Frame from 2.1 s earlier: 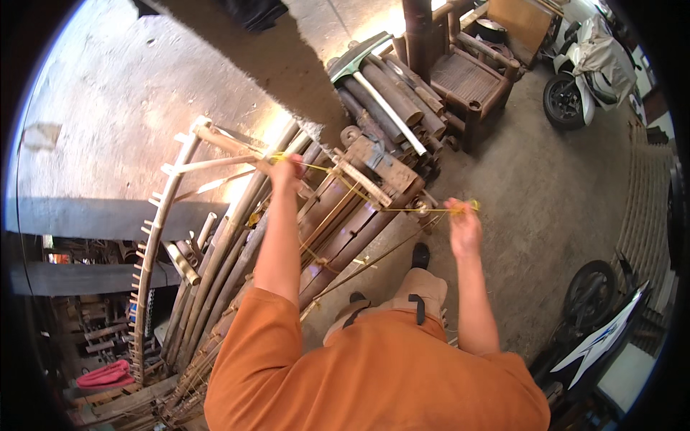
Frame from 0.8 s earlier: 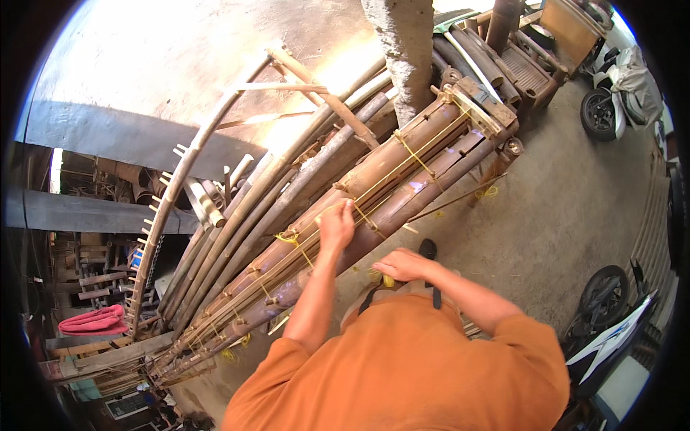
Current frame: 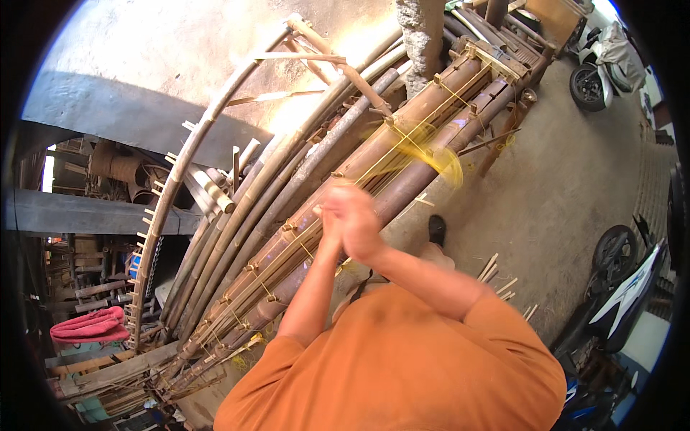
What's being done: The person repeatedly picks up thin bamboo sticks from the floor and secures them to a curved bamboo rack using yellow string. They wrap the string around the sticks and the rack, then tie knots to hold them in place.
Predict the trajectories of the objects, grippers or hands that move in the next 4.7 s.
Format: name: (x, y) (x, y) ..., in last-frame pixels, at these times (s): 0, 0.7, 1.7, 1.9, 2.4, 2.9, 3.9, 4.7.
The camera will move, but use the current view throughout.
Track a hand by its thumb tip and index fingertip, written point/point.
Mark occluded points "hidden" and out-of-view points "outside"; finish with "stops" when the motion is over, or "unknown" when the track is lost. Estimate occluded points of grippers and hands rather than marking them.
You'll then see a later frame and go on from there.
yellow string: (354, 194) (361, 193) (454, 107) stops
yellow string: (303, 246) hidden (308, 223) (321, 241) (328, 219) (389, 163) stops
yellow string: (262, 283) (262, 283) (262, 283) (262, 283) (249, 286) (237, 289) (296, 249) (298, 248)
yellow string: hidden hidden (234, 309) (234, 309) (234, 309) (234, 309) (269, 280) (249, 292)
left hand: (351, 193)/(344, 189) (330, 155)/(338, 158) (302, 233)/(306, 230) (301, 235)/(304, 234) (286, 195)/(286, 195) (271, 269)/(271, 262) (250, 229)/(249, 227) (228, 295)/(237, 294)
right hand: (340, 190)/(333, 201) (365, 258)/(381, 260) (266, 214)/(280, 216) (298, 281)/(312, 283) (352, 271)/(338, 270) (214, 266)/(225, 266) (286, 309)/(285, 310) (320, 261)/(317, 264)

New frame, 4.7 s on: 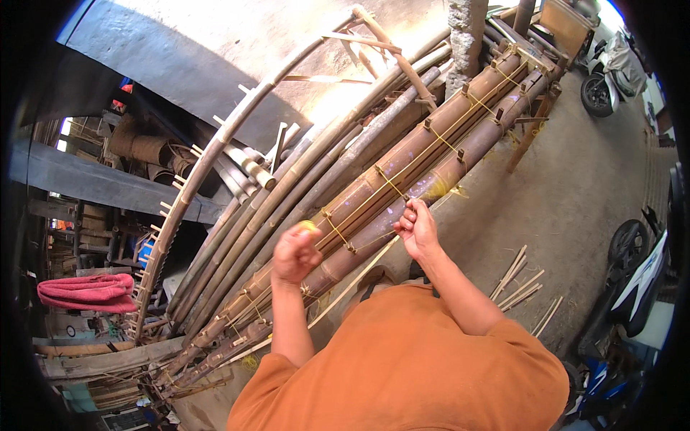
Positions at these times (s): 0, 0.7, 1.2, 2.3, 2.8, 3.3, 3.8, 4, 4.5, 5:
yellow string: (391, 185) (388, 180) (393, 188) (329, 235) stops
yellow string: (337, 232) (350, 241) (355, 252) (254, 275) (288, 283) (282, 280) stops
yellow string: (254, 307) (254, 307) (254, 307) (254, 307) (258, 310) (262, 313) (242, 292) (235, 299) (254, 305) (260, 303)
left hand: (309, 236)/(320, 235) (306, 89)/(313, 91) (353, 141)/(349, 137) (288, 266)/(293, 265) (273, 226)/(276, 226) (264, 304)/(261, 298) (261, 300)/(265, 297) (258, 298)/(262, 295) (243, 258)/(246, 258) (239, 321)/(241, 317)
right hand: (408, 204)/(404, 208) (431, 265)/(426, 271) (433, 269)/(426, 274) (255, 282)/(271, 289) (311, 323)/(323, 322) (265, 319)/(259, 319) (213, 289)/(231, 278) (226, 300)/(240, 309) (264, 341)/(268, 342) (252, 338)/(247, 339)

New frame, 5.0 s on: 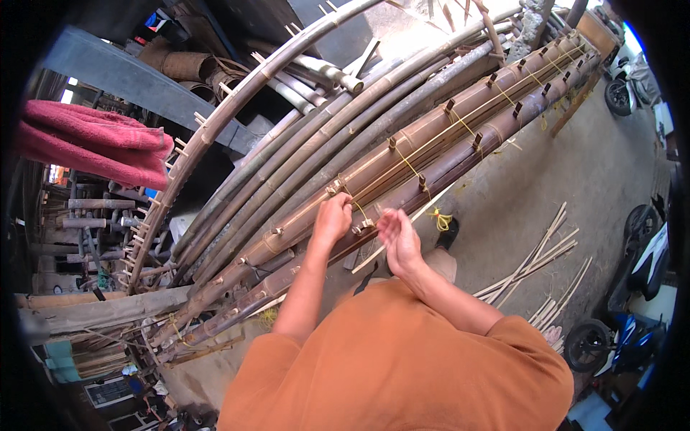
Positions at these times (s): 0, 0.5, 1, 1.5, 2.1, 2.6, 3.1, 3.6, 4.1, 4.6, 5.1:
long dark bamboo slat: hidden hidden hidden hidden (506, 275) (534, 267) (619, 152) (519, 89) (500, 92) (573, 66) (581, 60)
yellow string: (359, 210) (331, 202) (347, 193) hidden hidden hidden hidden hidden hidden hidden hidden
left hand: (351, 204)/(351, 199) (349, 201)/(350, 200) (321, 146)/(327, 150) (451, 141)/(447, 134) (493, 310)/(496, 302) (495, 303)/(492, 297) (561, 198)/(556, 198) (461, 120)/(445, 130) (441, 121)/(431, 135) (459, 127)/(448, 143) (480, 20)/(442, 4)
right hand: (391, 214)/(380, 218) (314, 174)/(324, 190) (362, 263)/(374, 268) (464, 241)/(463, 237) (499, 289)/(498, 291) (530, 278)/(529, 279) (614, 167)/(613, 160) (519, 106)/(512, 109) (579, 106)/(572, 108) (605, 41)/(604, 40) (592, 41)/(590, 42)

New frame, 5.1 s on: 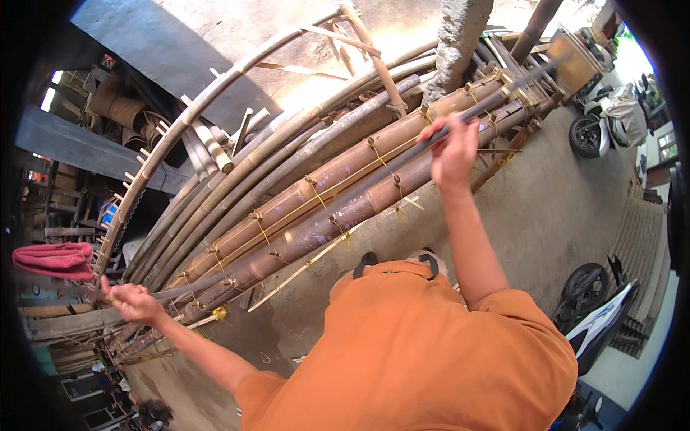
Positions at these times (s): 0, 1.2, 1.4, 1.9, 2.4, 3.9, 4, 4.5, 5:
long dark bamboo slat: (340, 201) (348, 187) (358, 168) (361, 161) (377, 161) (340, 194) stops
left hand: (111, 291)/(103, 276) (330, 192)/(326, 198) (353, 169)/(347, 170) (427, 130)/(422, 132) (462, 113)/(458, 110) (480, 86)/(475, 88) (496, 96)/(492, 97) (500, 97)/(495, 97) (472, 55)/(470, 58)
right hand: (459, 115)/(457, 116) (473, 95)/(466, 92) (487, 101)/(488, 88) (495, 93)/(488, 88) (490, 145)/(482, 145) (521, 135)/(514, 133) (537, 122)/(531, 120) (492, 65)/(496, 78) (527, 129)/(526, 140)

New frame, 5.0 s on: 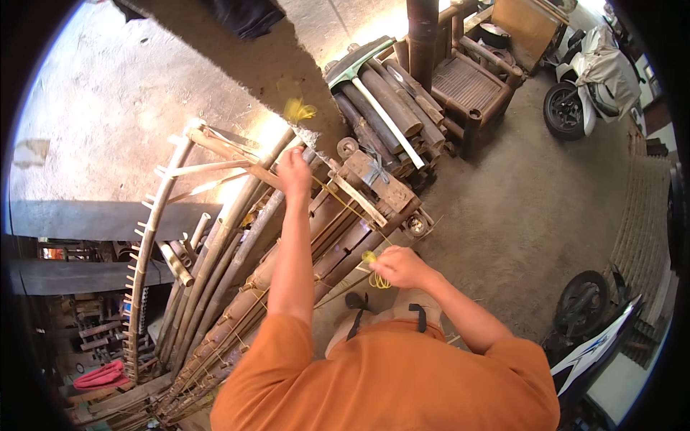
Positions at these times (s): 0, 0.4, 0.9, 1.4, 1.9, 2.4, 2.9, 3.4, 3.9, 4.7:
yellow string: (267, 303) (267, 303) (252, 291) (262, 299) stops
yellow string: hidden hidden (242, 323) (242, 327) (242, 331) (218, 343) (237, 333) stops
left hand: (303, 154)/(308, 154) (243, 245)/(240, 235) (270, 290)/(272, 284) (235, 255)/(245, 253) (234, 316)/(234, 310) (240, 323)/(243, 318) (222, 284)/(225, 283) (231, 338)/(229, 330) (220, 340)/(225, 337) (212, 357)/(210, 352)
right hand: (378, 263)/(387, 269) (324, 311)/(316, 319) (229, 275)/(242, 261) (280, 345)/(297, 345) (263, 344)/(256, 342) (215, 348)/(226, 349) (259, 364)/(266, 359) (202, 361)/(204, 362) (226, 384)/(238, 383) (204, 374)/(203, 377)

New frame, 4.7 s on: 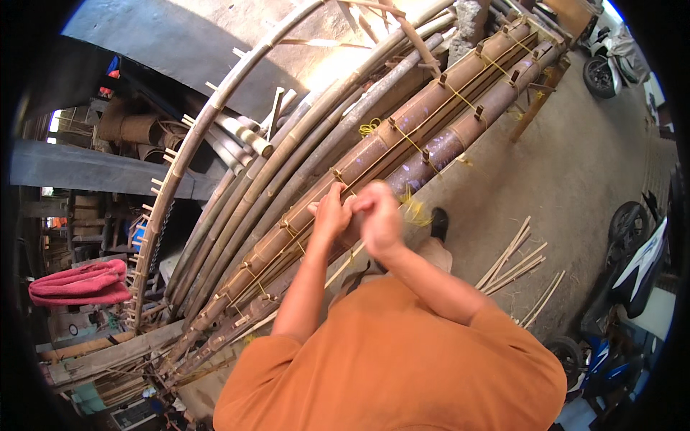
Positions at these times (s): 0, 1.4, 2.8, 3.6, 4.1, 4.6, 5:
yellow string: (257, 280) (257, 280) (254, 289) (258, 295) (220, 308) (250, 298) (246, 291)
left hand: (349, 193)/(342, 190) (304, 239)/(299, 229) (256, 268)/(256, 263) (271, 274)/(266, 268) (263, 271)/(262, 264) (259, 268)/(264, 266) (241, 228)/(245, 226)
right hand: (368, 191)/(362, 200) (312, 245)/(307, 253) (298, 303)/(290, 305) (282, 285)/(279, 286) (195, 310)/(203, 298) (276, 321)/(289, 321) (282, 320)/(293, 319)

